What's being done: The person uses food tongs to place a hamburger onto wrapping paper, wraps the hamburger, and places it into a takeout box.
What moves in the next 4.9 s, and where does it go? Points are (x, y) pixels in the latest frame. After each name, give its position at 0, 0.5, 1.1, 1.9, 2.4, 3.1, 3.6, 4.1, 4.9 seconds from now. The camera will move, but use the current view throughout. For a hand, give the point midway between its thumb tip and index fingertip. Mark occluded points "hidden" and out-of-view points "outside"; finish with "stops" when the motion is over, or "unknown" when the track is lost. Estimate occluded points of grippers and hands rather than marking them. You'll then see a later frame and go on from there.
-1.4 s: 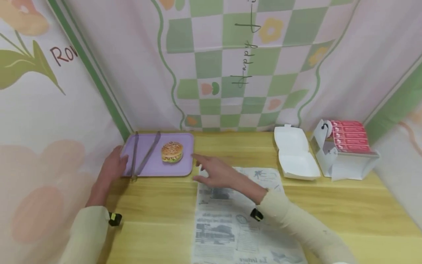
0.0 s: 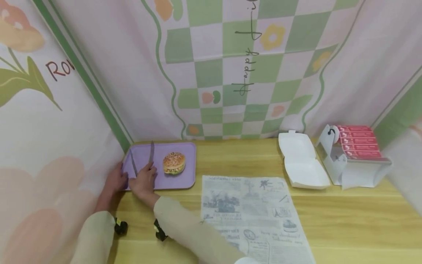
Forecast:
metal food tongs: (142, 161) (137, 157) (147, 141) (171, 161) (185, 161) (191, 164) (200, 162) (222, 171) (255, 194)
sesame bun hamburger: (174, 164) (174, 164) (174, 164) (174, 164) (174, 164) (174, 162) (182, 159) (199, 167) (229, 188)
right hand: (152, 170) (141, 166) (165, 156) (192, 164) (205, 164) (211, 168) (220, 167) (242, 175) (276, 199)

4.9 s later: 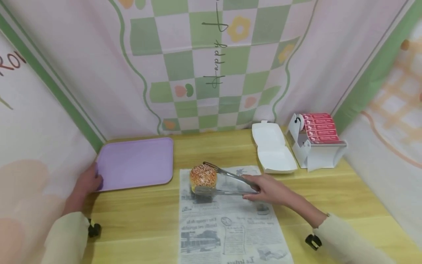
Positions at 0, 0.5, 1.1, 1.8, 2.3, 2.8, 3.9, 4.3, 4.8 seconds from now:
metal food tongs: (229, 183) (248, 197) (254, 200) (248, 185) (211, 173) (181, 161) (148, 149) (150, 160) (151, 160)
sesame bun hamburger: (203, 179) (222, 192) (226, 200) stops
right hand: (250, 186) (269, 201) (276, 202) (270, 191) (234, 177) (204, 164) (164, 154) (162, 164) (161, 166)

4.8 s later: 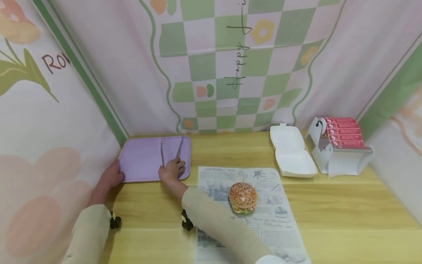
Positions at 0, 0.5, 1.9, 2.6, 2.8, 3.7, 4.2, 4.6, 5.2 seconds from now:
newsprint wrapping paper: (247, 216) (247, 216) (240, 210) (240, 211) (238, 212) (236, 216) (241, 215) stops
left hand: (129, 168) (129, 169) (209, 194) (213, 202) (208, 203) (207, 202) (245, 192) (247, 194) (249, 199)
right hand: (180, 163) (179, 156) (239, 167) (242, 169) (244, 167) (239, 175) (254, 171) (282, 231) (275, 227)

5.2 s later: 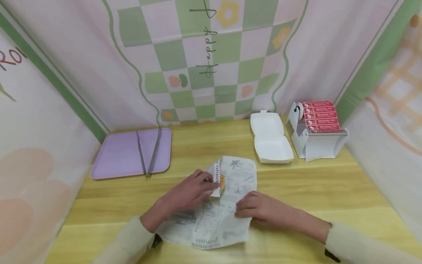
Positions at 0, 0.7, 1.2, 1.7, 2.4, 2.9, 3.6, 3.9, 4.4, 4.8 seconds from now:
newsprint wrapping paper: (216, 205) (208, 195) (204, 192) (203, 190) (202, 193) (200, 196) (211, 193) (214, 192) (215, 192) (211, 194)
left hand: (225, 189) (221, 186) (214, 184) (201, 204) (202, 213) (192, 216) (218, 190) (221, 186) (223, 197) (220, 197)
right hand: (250, 216) (230, 182) (220, 171) (220, 170) (215, 174) (216, 175) (238, 164) (251, 182) (245, 190) (242, 198)

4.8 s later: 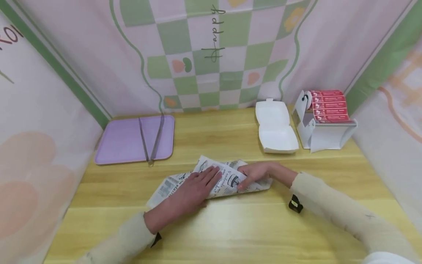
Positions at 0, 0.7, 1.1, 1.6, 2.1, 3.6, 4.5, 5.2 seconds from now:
newsprint wrapping paper: (214, 183) (217, 184) (216, 193) (225, 197) (226, 196) (237, 197) stops
left hand: (223, 187) (219, 188) (230, 188) (228, 182) (226, 179) (239, 184) (238, 186) (237, 190)
right hand: (245, 188) (251, 184) (253, 160) (251, 184) (235, 179) (254, 163) (246, 181) (247, 189)

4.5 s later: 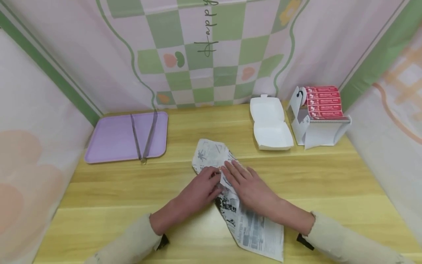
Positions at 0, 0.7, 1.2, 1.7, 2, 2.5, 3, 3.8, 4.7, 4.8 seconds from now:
newsprint wrapping paper: (230, 197) (230, 196) (237, 191) (236, 187) (236, 186) (242, 197) (242, 197) (238, 187) stops
left hand: (231, 184) (231, 188) (242, 182) (242, 185) (241, 187) stops
right hand: (240, 179) (240, 187) (229, 141) (217, 143) (217, 141) (231, 166) (228, 154) (234, 141) (230, 146) (227, 147)

